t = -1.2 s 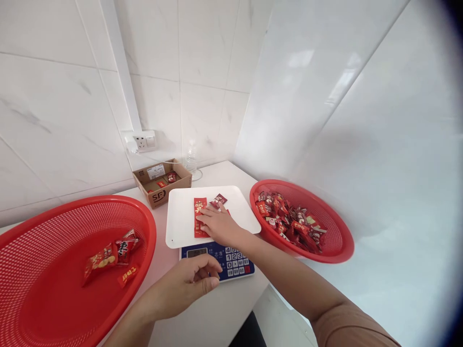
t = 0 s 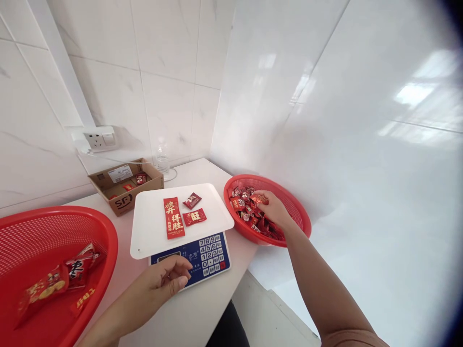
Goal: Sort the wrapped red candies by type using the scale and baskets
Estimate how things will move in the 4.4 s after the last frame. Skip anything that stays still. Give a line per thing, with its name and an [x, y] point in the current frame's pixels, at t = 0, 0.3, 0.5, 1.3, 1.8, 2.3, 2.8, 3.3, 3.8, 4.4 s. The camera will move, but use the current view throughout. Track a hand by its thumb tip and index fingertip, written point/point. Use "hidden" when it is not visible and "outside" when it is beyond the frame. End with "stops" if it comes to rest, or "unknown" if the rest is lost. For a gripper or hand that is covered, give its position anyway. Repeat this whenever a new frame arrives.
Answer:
red candy with dense gold lettering: [258, 200] [227, 215] [185, 251] [192, 248] [187, 259] [208, 224] [209, 220] [205, 207] [203, 210] [203, 210]
dark red candy with white circle: hidden [223, 221] [215, 230] [171, 280] [172, 276] [165, 258] [154, 260] [147, 245] [186, 286] [200, 302]
left hand: [187, 276]/[189, 275] [190, 265]/[190, 244] [180, 252]/[180, 232] [186, 258]/[186, 256] [187, 261]/[181, 273] [177, 251]/[181, 249] [148, 241]/[154, 232] [151, 241]/[143, 222] [189, 291]/[188, 249] [206, 315]/[199, 293]
right hand: [260, 204]/[254, 193] [228, 221]/[223, 203] [190, 261]/[177, 241] [201, 238]/[197, 244] [194, 243]/[203, 259] [216, 219]/[214, 213] [213, 219]/[208, 217] [211, 213]/[203, 211] [194, 267]/[194, 271] [196, 299]/[207, 311]

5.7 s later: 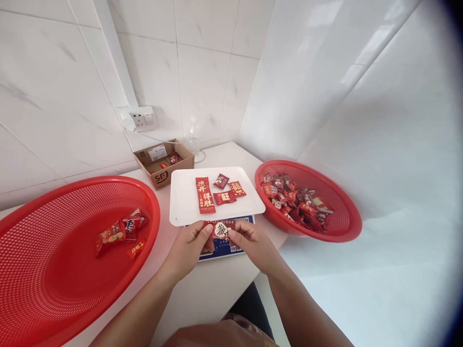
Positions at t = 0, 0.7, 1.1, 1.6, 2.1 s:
left hand: [213, 224]/[211, 242] [213, 224]/[209, 242] [211, 220]/[210, 236] [215, 227]/[217, 232] [215, 225]/[213, 237]
right hand: [227, 229]/[235, 241] [227, 230]/[236, 241] [225, 241]/[222, 215] [230, 225]/[233, 235] [230, 227]/[227, 237]

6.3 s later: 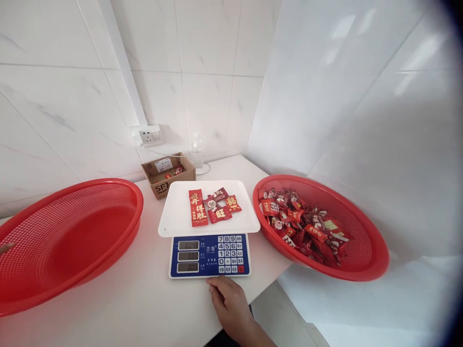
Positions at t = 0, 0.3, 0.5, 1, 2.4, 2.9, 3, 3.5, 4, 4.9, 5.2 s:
long red packet with gold characters: [198, 207] [198, 207] [198, 207] [196, 207] [188, 241] [181, 234] [164, 230] [104, 218] [103, 237] stops
red candy with one large gold character: [220, 214] [220, 214] [220, 214] [220, 214] [220, 214] [220, 214] [220, 214] [220, 214] [219, 218] [207, 233] [198, 233]
right hand: [214, 287]/[204, 284] [212, 286]/[203, 284] [211, 286]/[203, 284] [208, 287]/[203, 286] [200, 253]/[201, 265] [201, 254]/[203, 265] [206, 251]/[208, 261] [227, 234]/[229, 236] [226, 219]/[226, 213] [221, 222]/[221, 219] [212, 224]/[213, 229]

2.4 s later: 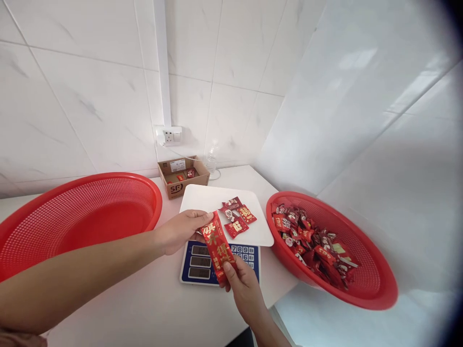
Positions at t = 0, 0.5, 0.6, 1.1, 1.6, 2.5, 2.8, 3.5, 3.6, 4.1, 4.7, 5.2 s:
long red packet with gold characters: [218, 248] [214, 240] [204, 235] [129, 211] [134, 232] stops
red candy with one large gold character: [236, 227] [236, 227] [236, 227] [236, 227] [237, 227] [239, 241] [231, 240] [161, 223] [146, 220] [128, 251] stops
dark red candy with white circle: [229, 214] [229, 214] [229, 214] [229, 214] [229, 214] [229, 214] [229, 214] [229, 214] [229, 213] [223, 222] [223, 239] [225, 237]
left hand: [221, 212]/[224, 227] [208, 202]/[212, 215] [199, 196]/[201, 208] [136, 188]/[131, 186] [160, 237]/[170, 220] [233, 244]/[233, 235] [230, 245]/[228, 239] [163, 233]/[163, 225] [146, 229]/[145, 215] [185, 232]/[186, 221] [214, 231]/[212, 239] [222, 237]/[217, 231]
right hand: [224, 260]/[221, 272] [226, 261]/[223, 272] [231, 259]/[228, 269] [248, 245]/[246, 246] [244, 229]/[242, 222] [250, 233]/[247, 229] [240, 234]/[237, 238] [236, 226]/[233, 224] [235, 223]/[232, 219] [233, 221]/[230, 226] [233, 237]/[231, 242] [241, 240]/[234, 229]

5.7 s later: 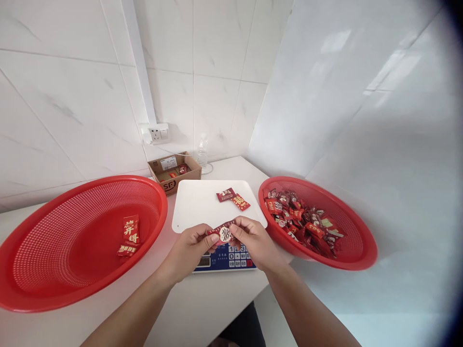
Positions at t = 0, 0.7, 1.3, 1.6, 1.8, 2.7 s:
red candy with dense gold lettering: [240, 202] [240, 201] [230, 219] [221, 231] [222, 233] hidden
dark red candy with white circle: [224, 234] [143, 223] [144, 238] [144, 238] [144, 238] hidden
left hand: [220, 234]/[217, 244] [145, 221]/[137, 229] [209, 230]/[209, 221] [213, 222]/[213, 231] [213, 224]/[214, 231] [147, 222]/[142, 211]
right hand: [228, 224]/[233, 235] [240, 206]/[239, 197] [237, 229]/[235, 215] [229, 236]/[227, 231] [229, 234]/[231, 246] [231, 218]/[227, 218]

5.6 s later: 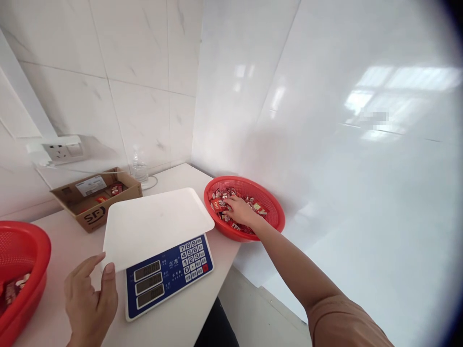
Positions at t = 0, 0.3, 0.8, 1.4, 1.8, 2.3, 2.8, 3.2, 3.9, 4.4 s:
small orange-red candy: [218, 204] [216, 204] [187, 203] [150, 218] [142, 233] [152, 248] [146, 254] stops
right hand: [225, 212]/[223, 200] [216, 210]/[212, 197] [185, 206]/[185, 200] [154, 214]/[155, 213] [147, 225]/[150, 219] [158, 251]/[158, 237] [151, 257]/[152, 249] [152, 260]/[154, 250] [155, 258]/[156, 247] [156, 257]/[156, 248]

